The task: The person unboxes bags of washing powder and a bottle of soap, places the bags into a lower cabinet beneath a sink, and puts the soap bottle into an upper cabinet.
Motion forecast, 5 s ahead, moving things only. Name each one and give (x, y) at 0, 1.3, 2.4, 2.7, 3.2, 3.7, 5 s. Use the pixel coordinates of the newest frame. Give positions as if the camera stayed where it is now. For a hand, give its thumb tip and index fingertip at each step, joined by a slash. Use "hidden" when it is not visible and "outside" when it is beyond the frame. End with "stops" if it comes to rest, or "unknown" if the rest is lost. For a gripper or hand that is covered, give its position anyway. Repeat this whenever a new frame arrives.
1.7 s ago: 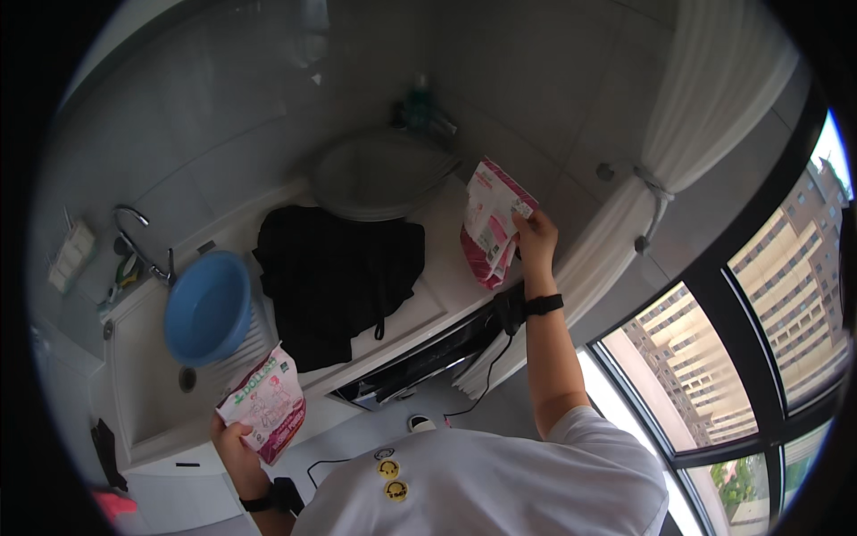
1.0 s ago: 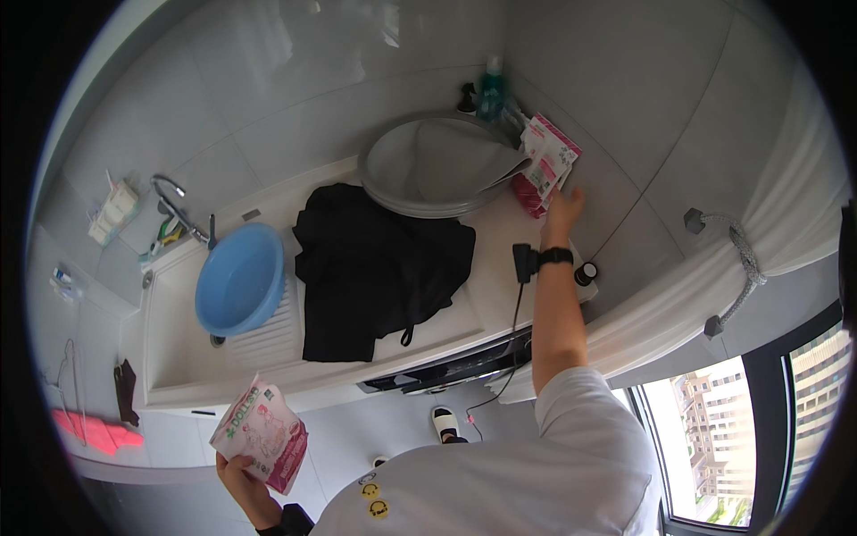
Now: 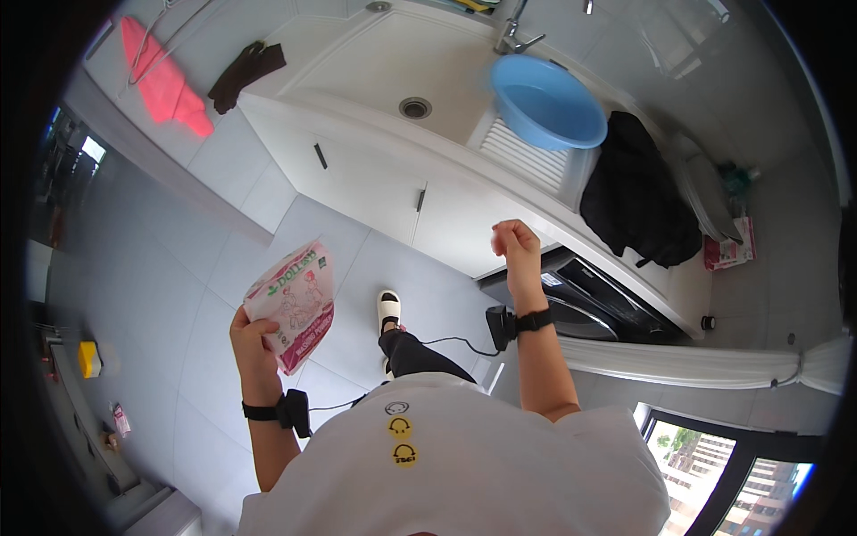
pink washing powder bag: (293, 306) (268, 185) (245, 215) (244, 220) (244, 220) (250, 224) (257, 224)
white left cabinet door: (371, 181) (393, 170) (341, 193) stops
white right cabinet door: (462, 230) (462, 230) (462, 230) (462, 230) (505, 241) (488, 258) (495, 267)
left hand: (275, 327)/(272, 297) (241, 190)/(247, 171) (222, 220)/(216, 209) (219, 229)/(214, 218) (220, 230)/(216, 219) (230, 227)/(228, 220) (240, 224)/(245, 213)
right hand: (504, 227)/(496, 234) (427, 205)/(433, 196) (341, 283)/(341, 278) (415, 225)/(419, 221) (439, 205)/(445, 202) (419, 275)/(425, 269) (438, 300)/(450, 297)

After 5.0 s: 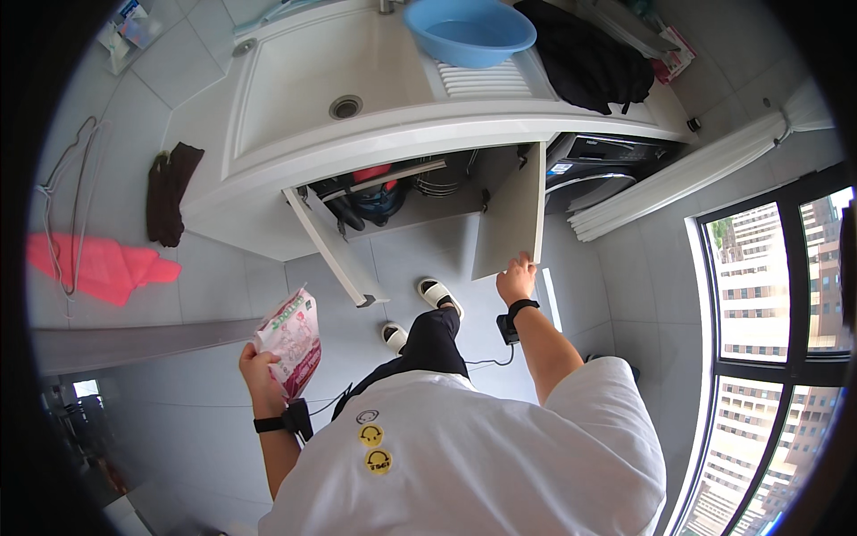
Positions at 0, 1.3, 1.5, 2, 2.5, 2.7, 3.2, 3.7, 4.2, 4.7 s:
pink washing powder bag: (291, 343) (317, 292) (317, 292) (326, 293) (315, 263) (326, 241) (451, 169) (470, 233) (463, 272) (469, 240)
white right cabinet door: (513, 212) (486, 181) (483, 185) (488, 183) (493, 200) (501, 205) (539, 216) stops
left hand: (274, 357)/(269, 343) (305, 319)/(296, 315) (307, 320)/(298, 317) (311, 322)/(302, 319) (295, 296)/(284, 286) (298, 272)/(291, 254) (405, 207)/(402, 174) (444, 255)/(437, 246) (429, 286)/(422, 278) (416, 317)/(403, 318)
right hand: (504, 275)/(510, 265) (440, 237)/(425, 214) (436, 235)/(423, 214) (438, 214)/(435, 204) (468, 247)/(466, 240) (494, 274)/(497, 259) (539, 266)/(548, 251) (481, 247)/(464, 225) (476, 269)/(479, 264) (493, 228)/(495, 234)

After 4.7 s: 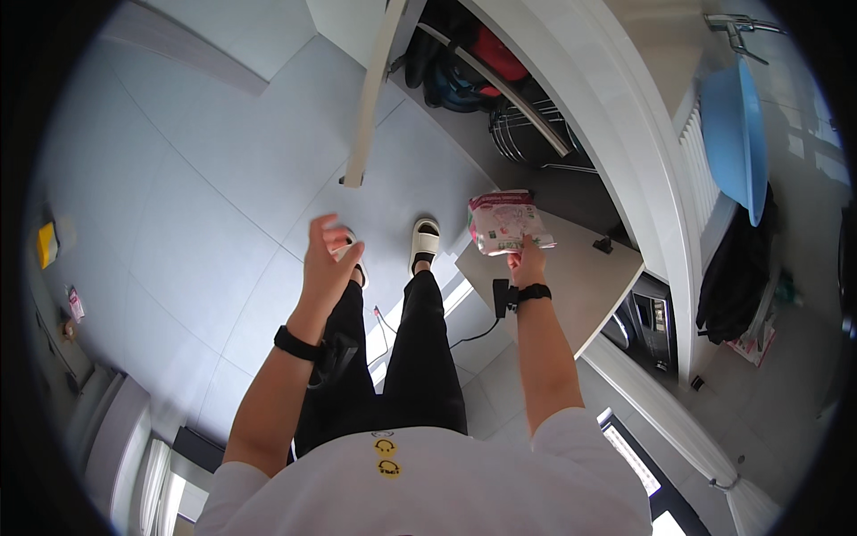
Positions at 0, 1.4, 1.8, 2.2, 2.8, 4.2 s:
pink washing powder bag: (508, 222) (524, 153) (537, 154) (521, 158) (521, 158) hidden
left hand: (364, 246)/(347, 224) (399, 215)/(393, 207) (403, 227)/(401, 220) (424, 224)/(423, 219) (341, 323)/(343, 335) (91, 457)/(91, 455)
right hand: (528, 231)/(522, 234) (555, 153)/(554, 150) (564, 150)/(562, 151) (526, 168)/(525, 166) (392, 320)/(391, 324) unknown

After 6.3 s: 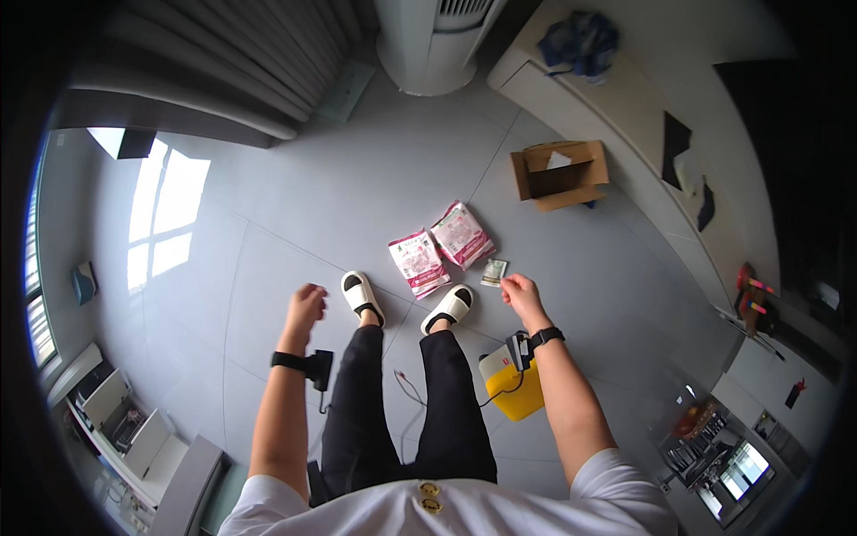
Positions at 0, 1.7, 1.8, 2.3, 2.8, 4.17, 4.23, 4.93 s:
pink washing powder bag: (419, 264) (392, 263) (373, 268) (232, 393) (192, 452) (137, 466) (135, 465) (122, 448)
pink washing powder bag: (461, 234) (474, 265) (469, 271) (405, 328) (250, 325) (103, 361) (101, 364) (94, 401)
left hand: (340, 295)/(343, 302) (376, 269)/(376, 271) (357, 276)/(357, 279) (231, 400)/(231, 404) (192, 459)/(191, 457) (144, 478)/(145, 475) (142, 477)/(143, 475) (127, 456)/(127, 453)
right hand: (507, 282)/(506, 290) (485, 260)/(484, 257) (485, 274)/(484, 268) (430, 328)/(447, 307) (275, 300)/(284, 276) (107, 344)/(107, 335) (106, 349)/(105, 339) (94, 387)/(95, 384)

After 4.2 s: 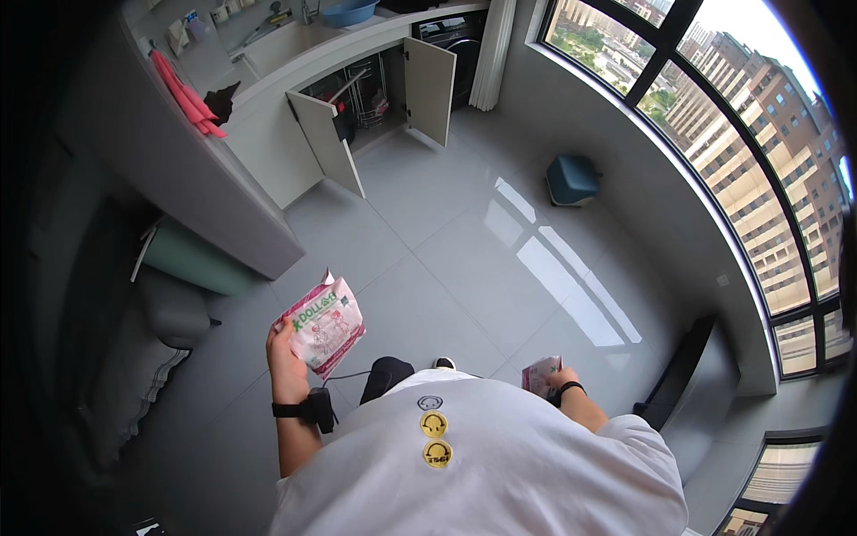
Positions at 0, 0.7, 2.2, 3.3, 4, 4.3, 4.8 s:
pink washing powder bag: (323, 326) (353, 126) (385, 139) (393, 155) (391, 149) (394, 147) (386, 124)
pink washing powder bag: (541, 377) (478, 122) (383, 118) (387, 123) (369, 122) (369, 122) hidden
left hand: (283, 317)/(289, 314) (334, 105)/(338, 107) (379, 144)/(382, 145) (392, 161)/(395, 161) (398, 143)/(396, 143) (401, 138)/(399, 138) (402, 155)/(404, 158)
right hand: (544, 375)/(553, 374) (498, 143)/(498, 146) (387, 113)/(387, 115) (382, 106)/(383, 108) (391, 139)/(400, 144) (403, 139)/(404, 141) (388, 115)/(387, 117)

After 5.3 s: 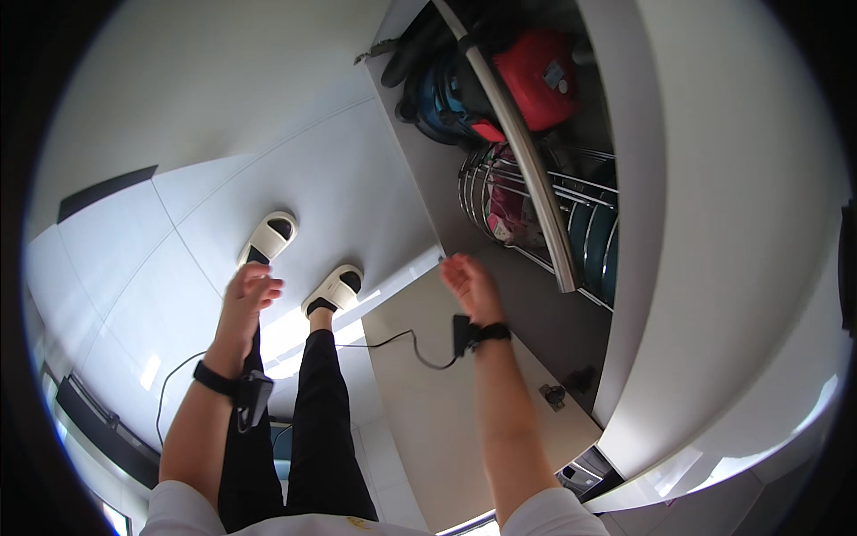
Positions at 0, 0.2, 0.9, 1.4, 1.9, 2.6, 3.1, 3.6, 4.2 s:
white left cabinet door: (214, 83) (214, 83) outside outside outside (417, 4) outside (389, 14) (389, 14)
white right cabinet door: (449, 395) (449, 395) (501, 463) (502, 436) (610, 509) (681, 502) (676, 493) outside hidden
left hand: (266, 275)/(270, 271) (145, 250)/(161, 233) unknown
right hand: (467, 258)/(459, 257) (440, 284)/(428, 284) (562, 525)/(569, 516) (449, 518)/(449, 506) (518, 534)/(589, 469) (657, 474)/(658, 399) (648, 442)/(641, 348) unknown

